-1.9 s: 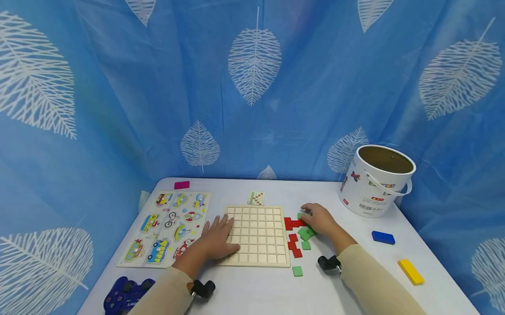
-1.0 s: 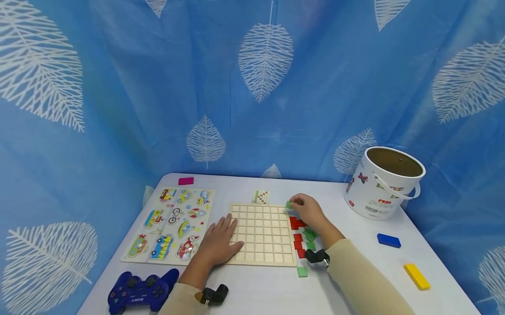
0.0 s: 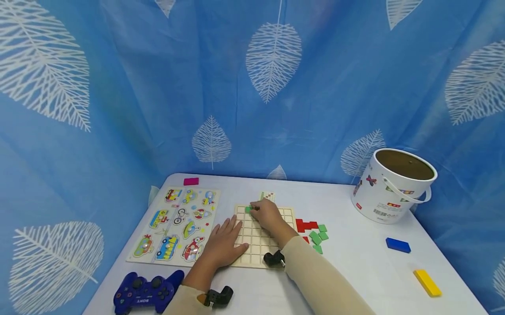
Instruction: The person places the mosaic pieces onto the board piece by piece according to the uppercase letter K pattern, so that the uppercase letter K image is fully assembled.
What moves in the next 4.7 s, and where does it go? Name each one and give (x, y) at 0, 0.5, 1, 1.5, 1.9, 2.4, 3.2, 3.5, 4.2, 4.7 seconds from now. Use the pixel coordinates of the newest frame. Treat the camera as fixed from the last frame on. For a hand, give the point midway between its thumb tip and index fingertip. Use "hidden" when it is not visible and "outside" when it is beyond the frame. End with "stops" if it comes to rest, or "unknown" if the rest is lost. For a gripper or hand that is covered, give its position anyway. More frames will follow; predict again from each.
green square tile: (323, 228) (323, 228) (325, 225) (262, 214) (248, 216) stops
green square tile: (324, 236) (324, 236) (324, 236) (324, 236) (324, 236) (324, 236) (324, 237) (315, 227) (249, 224) (249, 223)
right hand: (252, 208) (325, 226) (327, 226) (266, 213) (251, 216) (275, 214) (326, 240) (313, 230) (248, 227) (249, 227)

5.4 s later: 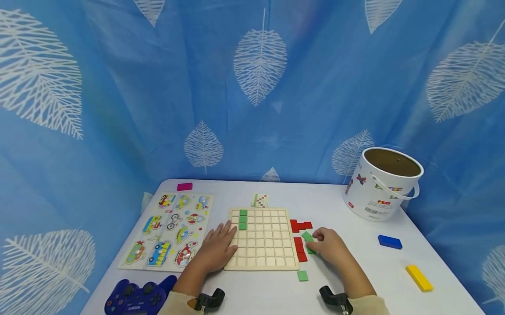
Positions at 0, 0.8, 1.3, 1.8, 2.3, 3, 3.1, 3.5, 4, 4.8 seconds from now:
green square tile: (310, 241) (263, 230) (242, 234) stops
green square tile: (306, 235) (306, 235) (306, 235) (306, 235) (309, 236) (312, 233) (305, 230) (247, 242) (242, 243) (242, 242)
right hand: (311, 243) (264, 232) (243, 237) (267, 231) (309, 238) (312, 236) (304, 233) (248, 244) (243, 245) (317, 251)

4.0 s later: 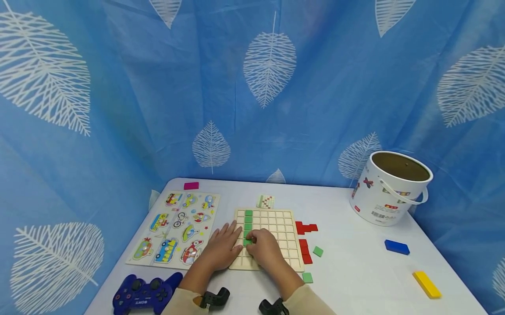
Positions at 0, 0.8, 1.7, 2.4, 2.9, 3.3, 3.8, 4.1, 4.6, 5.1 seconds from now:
green square tile: (318, 251) (318, 251) (274, 244) (247, 251) stops
right hand: (248, 245) (322, 253) (275, 248) (248, 256) (249, 256) (252, 251) (307, 275) (312, 282) (306, 278) (306, 284)

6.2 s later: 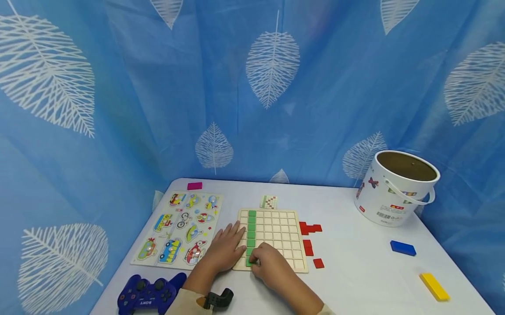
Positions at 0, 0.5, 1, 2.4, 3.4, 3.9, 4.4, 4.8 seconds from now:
red square tile: (319, 263) (319, 263) (319, 263) (260, 235) stops
red square tile: (307, 243) (307, 243) (307, 243) (307, 243) (307, 243) (308, 242) (275, 229) (268, 227)
right hand: (253, 269) (255, 262) (318, 265) (263, 238) (308, 241) (310, 244) (278, 229) (270, 228)

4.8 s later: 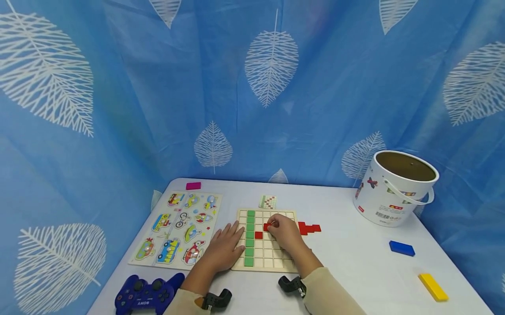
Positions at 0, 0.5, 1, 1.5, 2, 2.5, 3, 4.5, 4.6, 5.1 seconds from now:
red square tile: (316, 228) (316, 228) (316, 228) (317, 229) (280, 219) (275, 221) stops
red square tile: (309, 229) (309, 229) (309, 229) (309, 229) (309, 229) (309, 229) (309, 228) (284, 212) stops
right hand: (269, 228) (272, 227) (320, 228) (318, 231) (282, 220) (275, 223) (305, 225) (284, 213) stops

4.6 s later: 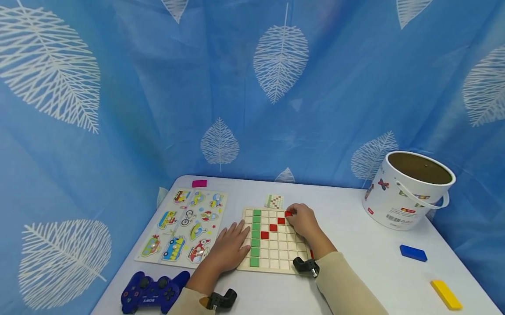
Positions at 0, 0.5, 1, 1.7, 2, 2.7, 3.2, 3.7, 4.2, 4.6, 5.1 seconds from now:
red square tile: (309, 226) (309, 226) (309, 226) (315, 227) (301, 227) (273, 244) stops
red square tile: (312, 234) (312, 234) (312, 234) (312, 234) (312, 234) (312, 234) (314, 234) (315, 234) (292, 238) (284, 245) (283, 254)
right hand: (288, 215) (290, 215) (315, 223) (317, 228) (304, 229) (276, 246) (300, 232) (316, 235) (293, 240) (285, 249) (285, 257)

